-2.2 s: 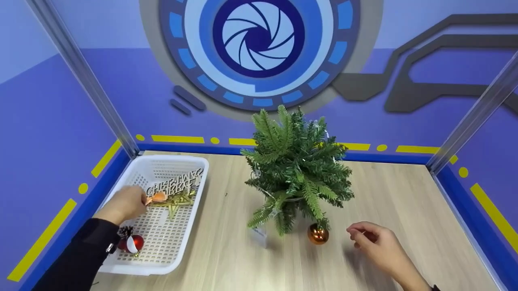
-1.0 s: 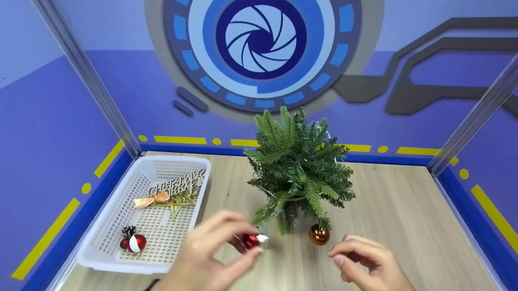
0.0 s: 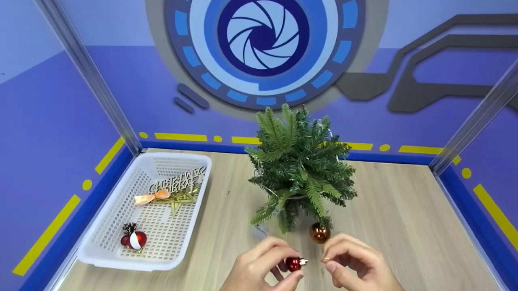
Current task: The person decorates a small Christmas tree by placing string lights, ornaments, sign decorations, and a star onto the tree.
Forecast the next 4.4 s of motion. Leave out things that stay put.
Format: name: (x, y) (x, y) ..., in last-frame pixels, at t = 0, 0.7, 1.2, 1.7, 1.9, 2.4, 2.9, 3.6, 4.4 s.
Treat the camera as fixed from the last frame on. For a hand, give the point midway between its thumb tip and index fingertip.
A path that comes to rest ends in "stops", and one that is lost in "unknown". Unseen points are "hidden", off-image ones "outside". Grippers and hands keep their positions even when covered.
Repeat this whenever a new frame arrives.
small shiny red bauble: (294, 264) (320, 268) (319, 269) (311, 273) (312, 269) (298, 268) (293, 249) (283, 224) (282, 215)
left hand: (305, 267) (318, 262) (317, 259) (316, 261) (313, 264) (294, 265) (280, 245) (273, 213) (276, 202)
right hand: (331, 265) (325, 253) (321, 256) (318, 258) (316, 259) (305, 264) (303, 243) (297, 212) (296, 202)

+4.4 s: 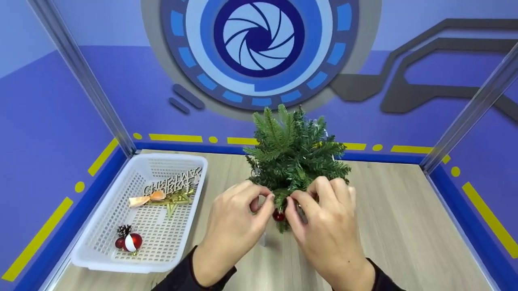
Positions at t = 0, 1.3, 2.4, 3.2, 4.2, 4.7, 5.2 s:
small matte red bauble: (120, 243) (120, 243) hidden hidden (196, 207) (279, 258) (294, 260)
left hand: (274, 201) (206, 188) (128, 239) (127, 241) (205, 213) (285, 261) (301, 265)
right hand: (294, 200) (358, 206) (362, 219) (358, 229) (349, 242) (321, 258) (313, 261)

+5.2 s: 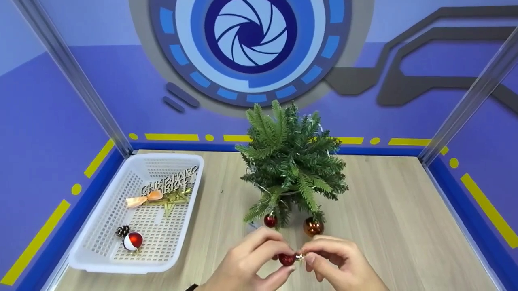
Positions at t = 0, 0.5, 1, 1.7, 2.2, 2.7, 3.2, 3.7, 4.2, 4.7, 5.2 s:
small matte red bauble: (287, 258) (290, 264) (300, 266) (302, 274) (319, 238) (313, 221) (309, 211) (310, 211) (306, 211) stops
left hand: (295, 262) (300, 269) (307, 267) (302, 269) (315, 235) (307, 213) (305, 203) (302, 202) (301, 202) (277, 206) (242, 239)
right hand: (308, 257) (311, 262) (311, 264) (315, 267) (331, 232) (324, 212) (322, 203) (320, 201) (321, 201) (354, 203) (351, 204)

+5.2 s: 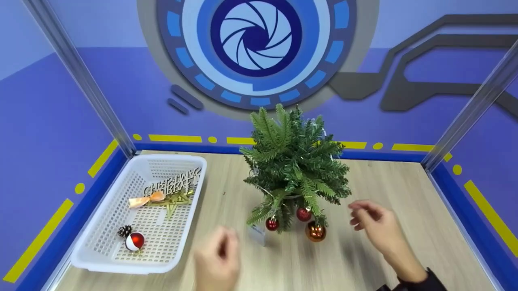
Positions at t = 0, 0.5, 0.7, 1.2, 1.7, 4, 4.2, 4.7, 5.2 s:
small shiny red bauble: (272, 224) (272, 224) (272, 224) (273, 224) (257, 215) hidden hidden hidden hidden
small matte red bauble: (303, 214) (303, 214) (303, 214) (306, 214) (288, 213) (241, 174) (241, 168) (242, 162) (242, 159)
left hand: (244, 241) (295, 253) (299, 249) (297, 239) (291, 237) (279, 233) (280, 242) stops
right hand: (354, 209) (316, 216) (308, 217) (309, 208) (299, 216) (306, 222) (303, 220) (301, 219) (298, 227)

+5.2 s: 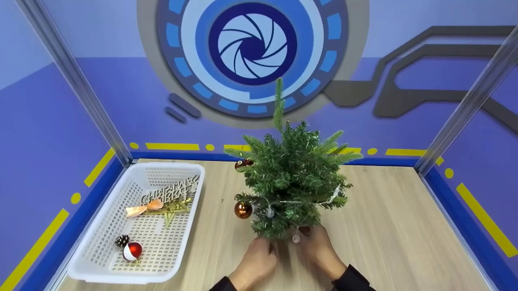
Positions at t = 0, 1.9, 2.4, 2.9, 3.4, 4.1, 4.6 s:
pine cone ornament: (121, 241) (121, 241) (121, 241) (127, 226) (133, 212) (214, 210) (290, 255)
right hand: (297, 232) (334, 229) (340, 230) (339, 232) (340, 233) (339, 243) (316, 248)

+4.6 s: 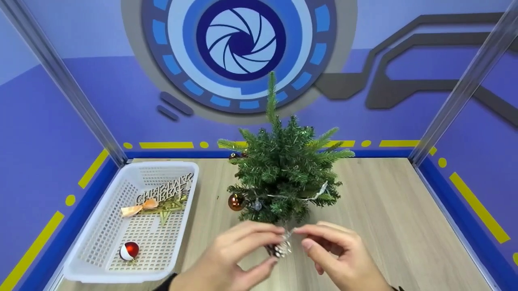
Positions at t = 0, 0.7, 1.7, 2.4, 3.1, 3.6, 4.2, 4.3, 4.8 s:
pine cone ornament: (279, 247) (285, 256) (295, 268) (295, 266) (312, 226) (306, 206) (307, 200) stops
left hand: (281, 251) (288, 258) (295, 260) unknown
right hand: (307, 240) (302, 246) (299, 261) (297, 263) (317, 221) (316, 193) (314, 183) stops

